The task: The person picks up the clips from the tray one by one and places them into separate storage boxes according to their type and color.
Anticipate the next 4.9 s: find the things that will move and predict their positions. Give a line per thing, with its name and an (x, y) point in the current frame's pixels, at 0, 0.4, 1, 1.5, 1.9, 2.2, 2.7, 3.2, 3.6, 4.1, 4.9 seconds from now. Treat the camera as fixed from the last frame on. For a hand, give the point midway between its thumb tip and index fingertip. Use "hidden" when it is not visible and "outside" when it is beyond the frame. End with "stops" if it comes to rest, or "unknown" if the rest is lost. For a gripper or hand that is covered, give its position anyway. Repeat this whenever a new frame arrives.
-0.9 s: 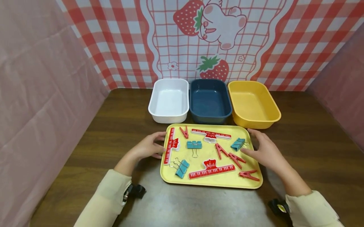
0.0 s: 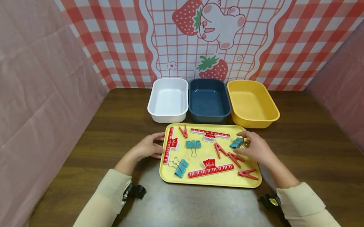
teal binder clip: (237, 143) (236, 143) (235, 143) (233, 141) (232, 140) (229, 137) (225, 133) (219, 128) (216, 127) (212, 124) (205, 121)
right hand: (238, 142) (237, 144) (238, 146) (237, 143) (235, 142) (232, 139) (228, 135) (222, 131) (219, 129) (215, 126) (208, 124)

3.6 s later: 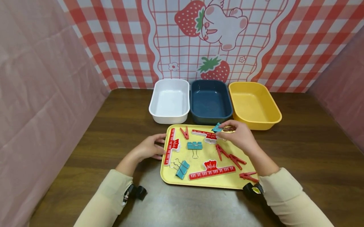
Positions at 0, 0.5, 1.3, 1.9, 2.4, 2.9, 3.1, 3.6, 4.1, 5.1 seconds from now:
teal binder clip: (217, 128) (213, 125) (206, 122) (200, 119) (194, 116) (190, 113) (188, 112) (185, 109) (181, 107) (176, 104)
right hand: (221, 131) (216, 128) (210, 125) (204, 122) (199, 119) (194, 116) (192, 115) (189, 112) (185, 109) (179, 106)

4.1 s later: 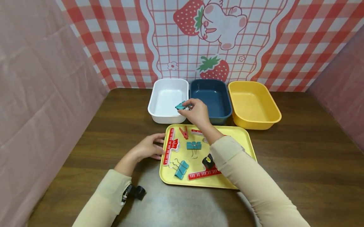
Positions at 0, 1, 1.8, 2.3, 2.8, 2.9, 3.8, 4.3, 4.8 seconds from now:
teal binder clip: (180, 107) (175, 104) (172, 113) stops
right hand: (184, 109) (179, 106) (183, 105) (186, 108) (189, 112) (190, 113) (190, 121) (192, 125) (192, 132)

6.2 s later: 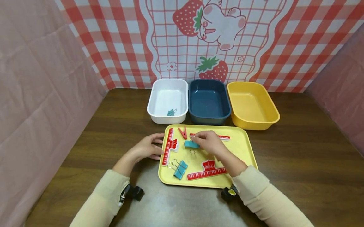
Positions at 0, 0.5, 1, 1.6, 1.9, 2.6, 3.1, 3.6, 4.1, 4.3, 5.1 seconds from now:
teal binder clip: (192, 144) (191, 142) (189, 137) (188, 133) (189, 129) (183, 121) (181, 117) (181, 112) (179, 109) (181, 107) (178, 114)
right hand: (194, 139) (195, 134) (196, 130) (195, 126) (196, 122) (191, 114) (189, 111) (189, 106) (189, 104) stops

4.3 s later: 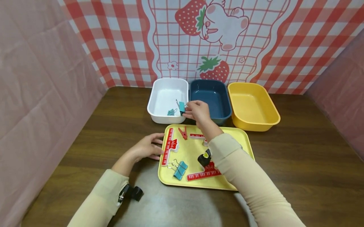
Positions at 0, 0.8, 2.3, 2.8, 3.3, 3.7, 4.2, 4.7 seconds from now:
right hand: (191, 103) (190, 103) (190, 114) (188, 120) (188, 126) (187, 133) (185, 142) (182, 152)

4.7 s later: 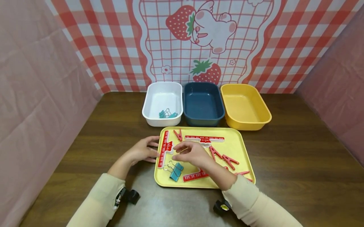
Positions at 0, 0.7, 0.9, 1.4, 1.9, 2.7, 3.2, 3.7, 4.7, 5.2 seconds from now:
teal binder clip: (176, 172) (176, 172) (176, 172) (172, 171) (171, 165) (171, 154) (172, 144) (171, 137) (170, 118) (170, 113)
right hand: (177, 153) (174, 163) (173, 165) (175, 161) (178, 154) (181, 143) (183, 135) (183, 130) (182, 114) (181, 109)

